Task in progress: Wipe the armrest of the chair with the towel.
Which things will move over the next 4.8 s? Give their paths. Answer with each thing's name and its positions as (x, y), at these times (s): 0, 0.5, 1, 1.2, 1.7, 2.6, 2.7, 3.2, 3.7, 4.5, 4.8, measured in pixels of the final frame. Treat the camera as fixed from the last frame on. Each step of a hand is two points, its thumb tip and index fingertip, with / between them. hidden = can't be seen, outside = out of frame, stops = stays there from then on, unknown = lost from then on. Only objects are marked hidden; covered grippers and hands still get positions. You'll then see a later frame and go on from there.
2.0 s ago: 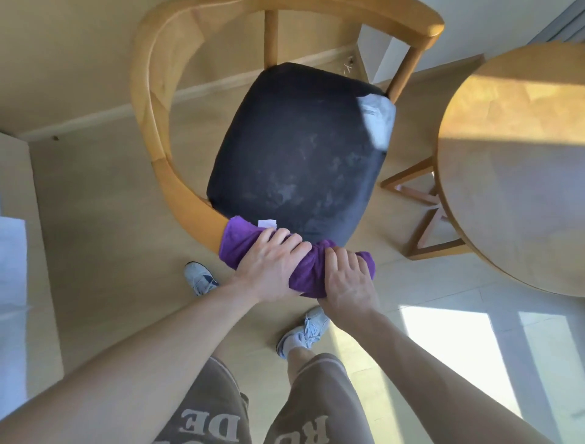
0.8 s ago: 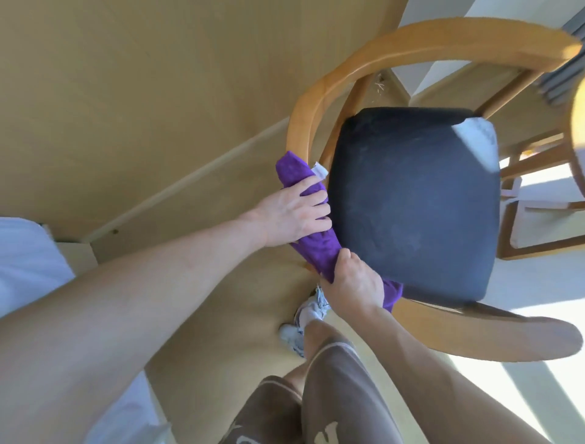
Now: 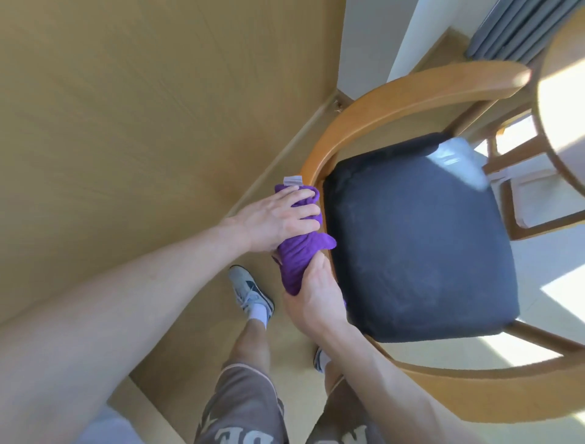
purple towel: (302, 247) (309, 194) (309, 181) (304, 205) (333, 312) (307, 257) (306, 249) (308, 209) (304, 264) (307, 273) (301, 222)
left hand: (286, 229)/(310, 222) (311, 173)/(320, 181) (320, 159)/(334, 164) (293, 191)/(319, 187) (311, 313)/(328, 301) (283, 249)/(311, 237) (280, 242)/(309, 233) (289, 195)/(314, 193) (278, 256)/(309, 243) (275, 255)/(307, 239) (279, 203)/(310, 190)
right hand: (292, 285)/(304, 269) (288, 205)/(303, 203) (300, 184)/(310, 187) (283, 214)/(301, 216) (346, 364)/(353, 345) (307, 279)/(309, 273) (306, 269)/(308, 264) (291, 227)/(298, 220) (290, 298)/(306, 284) (299, 306)/(312, 296) (287, 240)/(302, 234)

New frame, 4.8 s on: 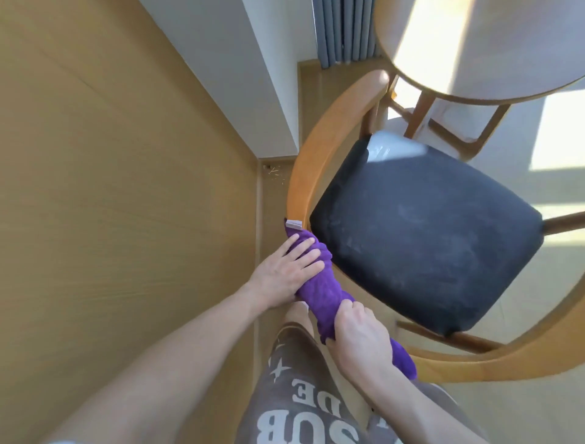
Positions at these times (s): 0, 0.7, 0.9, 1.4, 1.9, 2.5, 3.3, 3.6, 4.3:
purple towel: (329, 298) (303, 184) (314, 163) (350, 109) (355, 99) (357, 110) (310, 162) (299, 195) (327, 320)
left hand: (299, 295)/(313, 264) (309, 169)/(325, 177) (315, 152)/(338, 156) (371, 85)/(399, 78) (353, 86)/(367, 94) (352, 81)/(361, 102) (292, 167)/(294, 165) (288, 210)/(282, 203) (327, 337)/(313, 323)
right hand: (334, 325)/(339, 309) (283, 195)/(305, 203) (299, 164)/(316, 175) (355, 90)/(364, 99) (354, 89)/(381, 68) (369, 69)/(368, 85) (295, 149)/(307, 157) (285, 190)/(287, 189) (321, 314)/(303, 296)

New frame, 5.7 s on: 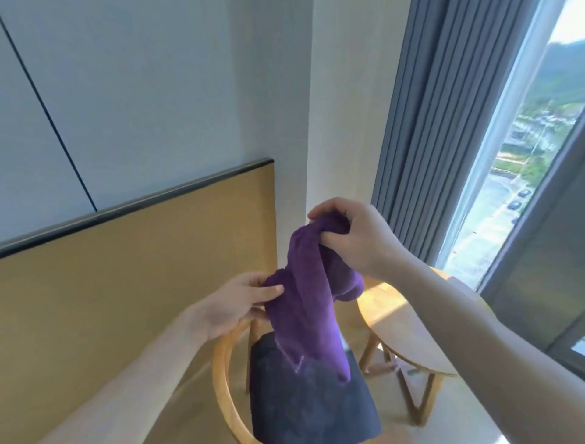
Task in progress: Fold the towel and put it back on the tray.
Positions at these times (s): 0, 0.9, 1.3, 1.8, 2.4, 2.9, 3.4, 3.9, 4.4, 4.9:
purple towel: (313, 293) (309, 233) (299, 258) (289, 246) (279, 237) (277, 229) (312, 233) (275, 235) (282, 254) (354, 326)
left hand: (283, 288)/(292, 288) (240, 155)/(248, 147) (232, 177)/(227, 157) (205, 170)/(200, 175) (167, 148)/(178, 158) (166, 155)/(178, 161) (280, 108)/(286, 129) (274, 139)/(293, 124) (268, 232)/(280, 233) (336, 279)/(336, 291)
right hand: (321, 236)/(308, 219) (352, 210)/(369, 200) (356, 219)/(348, 213) (357, 206)/(358, 199) (358, 161)/(358, 173) (370, 145)/(359, 156) (326, 121)/(299, 117) (326, 177)/(312, 166) (289, 237)/(288, 228) (386, 307)/(404, 316)

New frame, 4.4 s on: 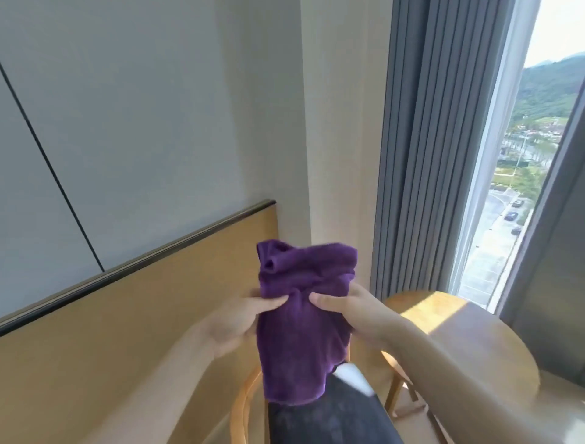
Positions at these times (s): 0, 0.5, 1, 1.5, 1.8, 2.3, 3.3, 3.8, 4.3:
purple towel: (303, 316) (386, 386) outside hidden hidden hidden hidden hidden hidden
left hand: (287, 294)/(299, 292) (360, 333)/(360, 345) outside unknown
right hand: (309, 297)/(306, 286) (417, 361)/(437, 369) outside unknown

